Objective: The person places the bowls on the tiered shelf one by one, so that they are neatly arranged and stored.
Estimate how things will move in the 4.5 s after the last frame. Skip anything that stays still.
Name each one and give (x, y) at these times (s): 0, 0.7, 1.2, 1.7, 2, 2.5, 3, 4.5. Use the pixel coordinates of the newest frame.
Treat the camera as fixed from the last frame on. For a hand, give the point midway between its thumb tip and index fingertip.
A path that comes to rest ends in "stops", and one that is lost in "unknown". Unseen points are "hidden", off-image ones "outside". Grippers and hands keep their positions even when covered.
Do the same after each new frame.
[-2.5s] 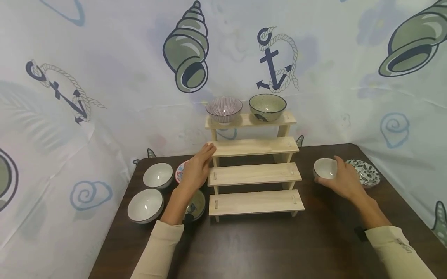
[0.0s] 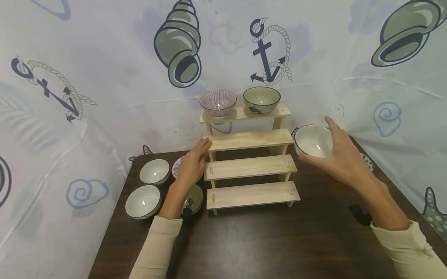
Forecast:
white bowl with dark rim: (314, 143) (297, 142) (285, 140) (273, 140) (265, 141) (256, 141) (243, 140) (228, 137)
right hand: (307, 135) (290, 134) (277, 133) (264, 135) (257, 135) (247, 136) (233, 135) (218, 133)

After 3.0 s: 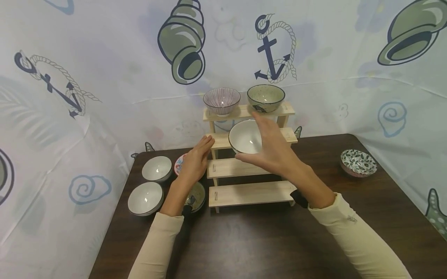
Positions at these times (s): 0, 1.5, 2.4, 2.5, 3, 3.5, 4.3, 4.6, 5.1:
white bowl with dark rim: (247, 138) (232, 135) (227, 133) stops
right hand: (237, 133) (222, 131) (217, 129) (217, 129) (217, 129) (216, 130) (227, 134) (243, 135) (275, 130)

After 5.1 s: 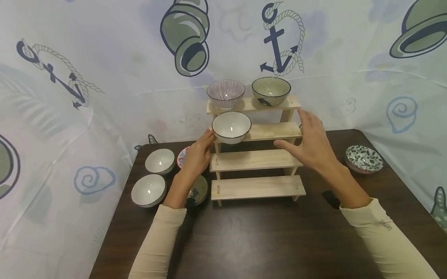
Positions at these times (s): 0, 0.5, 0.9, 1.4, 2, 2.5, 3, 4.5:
right hand: (280, 125) (295, 126) (303, 126) (311, 125) (324, 127) (334, 133) (341, 136) (352, 152)

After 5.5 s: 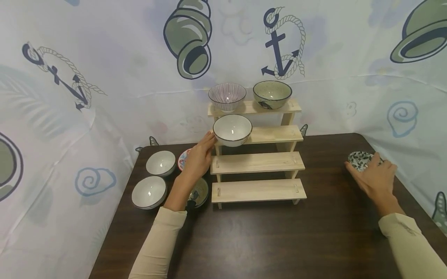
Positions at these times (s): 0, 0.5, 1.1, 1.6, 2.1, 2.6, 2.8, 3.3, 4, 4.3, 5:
black and white leaf-patterned bowl: (364, 163) (351, 154) (340, 148) (333, 146) (328, 146) (324, 146) (322, 145) (314, 140) (302, 134) (295, 132) (286, 129)
right hand: (355, 160) (344, 150) (333, 143) (324, 141) (319, 140) (315, 141) (313, 140) (306, 135) (294, 128) (287, 126) (278, 124)

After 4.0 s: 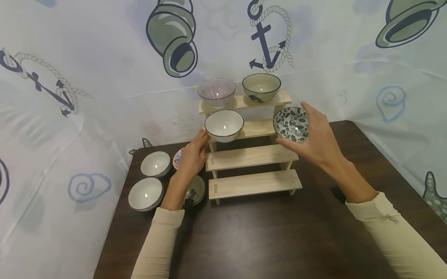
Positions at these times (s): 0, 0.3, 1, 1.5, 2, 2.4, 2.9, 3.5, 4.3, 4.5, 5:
black and white leaf-patterned bowl: (292, 126) (285, 124) (277, 122) (270, 119) stops
left hand: (203, 137) (203, 137) (202, 138) (202, 138) (202, 138) (202, 138) (201, 138) (201, 138) (180, 168) (183, 180) (187, 190)
right hand: (284, 120) (277, 119) (268, 117) (260, 115) (256, 117) (257, 116) (279, 127) (279, 142) stops

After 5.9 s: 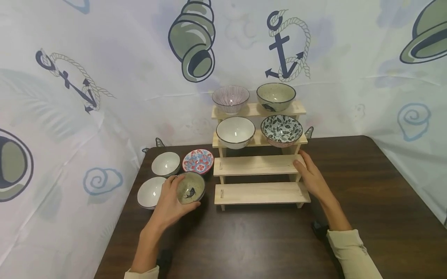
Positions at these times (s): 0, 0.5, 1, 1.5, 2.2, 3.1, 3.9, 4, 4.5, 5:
olive green bowl with dark motif: (189, 188) (191, 179) (195, 169) (196, 169) (203, 170) (215, 170) (224, 174) (226, 175) (233, 177) (240, 177)
left hand: (187, 188) (189, 179) (193, 170) (195, 170) (202, 171) (212, 171) (221, 176) (222, 177) (229, 179) (235, 177)

